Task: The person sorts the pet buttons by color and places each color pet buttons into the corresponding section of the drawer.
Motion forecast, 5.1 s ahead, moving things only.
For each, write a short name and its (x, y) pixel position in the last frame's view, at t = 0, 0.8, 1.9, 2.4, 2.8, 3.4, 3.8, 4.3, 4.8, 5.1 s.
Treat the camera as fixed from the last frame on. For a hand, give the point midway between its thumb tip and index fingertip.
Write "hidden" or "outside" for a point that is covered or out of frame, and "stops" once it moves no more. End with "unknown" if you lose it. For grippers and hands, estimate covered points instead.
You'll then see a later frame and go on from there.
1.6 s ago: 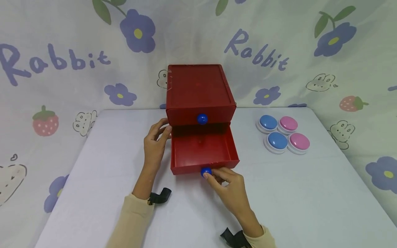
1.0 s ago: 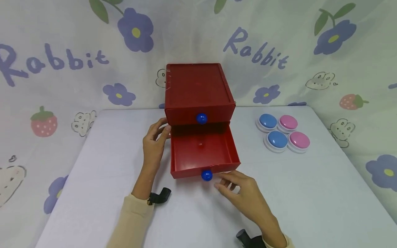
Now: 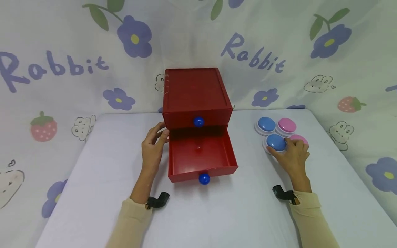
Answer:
blue pet button: (275, 143) (267, 139) (214, 147) (196, 152) (190, 153) (191, 160) stops
right hand: (272, 144) (264, 141) (211, 149) (191, 153) (185, 155) (209, 141) (236, 130) (258, 125) (262, 126) (264, 127)

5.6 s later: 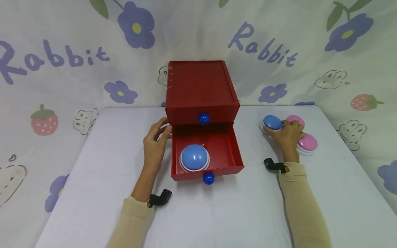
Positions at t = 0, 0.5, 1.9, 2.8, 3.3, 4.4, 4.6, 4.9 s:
blue pet button: (272, 123) (272, 122) (248, 133) (223, 145) (217, 155) stops
right hand: (270, 125) (269, 124) (247, 135) (221, 146) (223, 145) (202, 187) (202, 185) (203, 183)

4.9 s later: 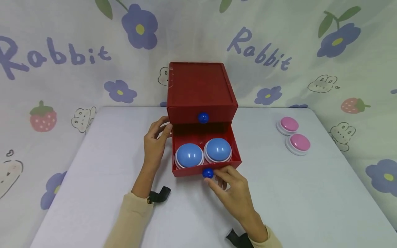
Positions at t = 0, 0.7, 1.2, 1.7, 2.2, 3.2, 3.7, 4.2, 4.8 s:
red drawer with blue knob: (205, 153) (205, 147) (204, 144) (204, 143) (203, 139) (202, 134) (202, 131) stops
right hand: (202, 180) (201, 172) (200, 168) (200, 166) (198, 158) (197, 144) (197, 138) (196, 137) (196, 144)

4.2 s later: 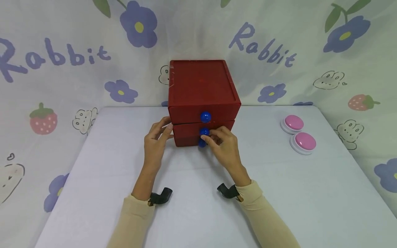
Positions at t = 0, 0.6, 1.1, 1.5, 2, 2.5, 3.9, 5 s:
red drawer with blue knob: (200, 141) (200, 141) (202, 140) (203, 146) (204, 153) (205, 160) (207, 165) (207, 165)
right hand: (198, 137) (198, 144) (196, 148) (198, 159) (200, 172) (202, 184) (277, 159) (303, 143)

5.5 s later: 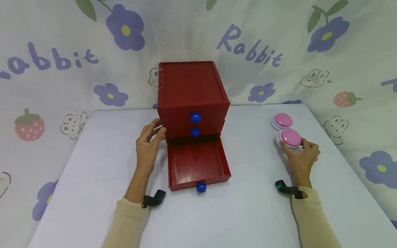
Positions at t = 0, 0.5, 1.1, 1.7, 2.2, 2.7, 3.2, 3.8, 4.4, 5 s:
pink pet button: (290, 139) (278, 140) (269, 141) (258, 141) (242, 144) (225, 149) (210, 154) (192, 157) (186, 170) (186, 170)
right hand: (287, 140) (274, 142) (265, 143) (255, 143) (237, 147) (221, 151) (205, 156) (187, 160) (188, 160) (245, 133)

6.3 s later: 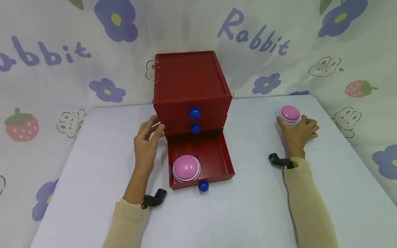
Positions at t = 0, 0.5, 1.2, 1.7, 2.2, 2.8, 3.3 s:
pink pet button: (290, 115) (289, 115) (278, 114) (251, 131) (234, 141) (214, 153) (210, 158)
right hand: (286, 116) (287, 115) (274, 116) (248, 134) (231, 145) (215, 150) (214, 164)

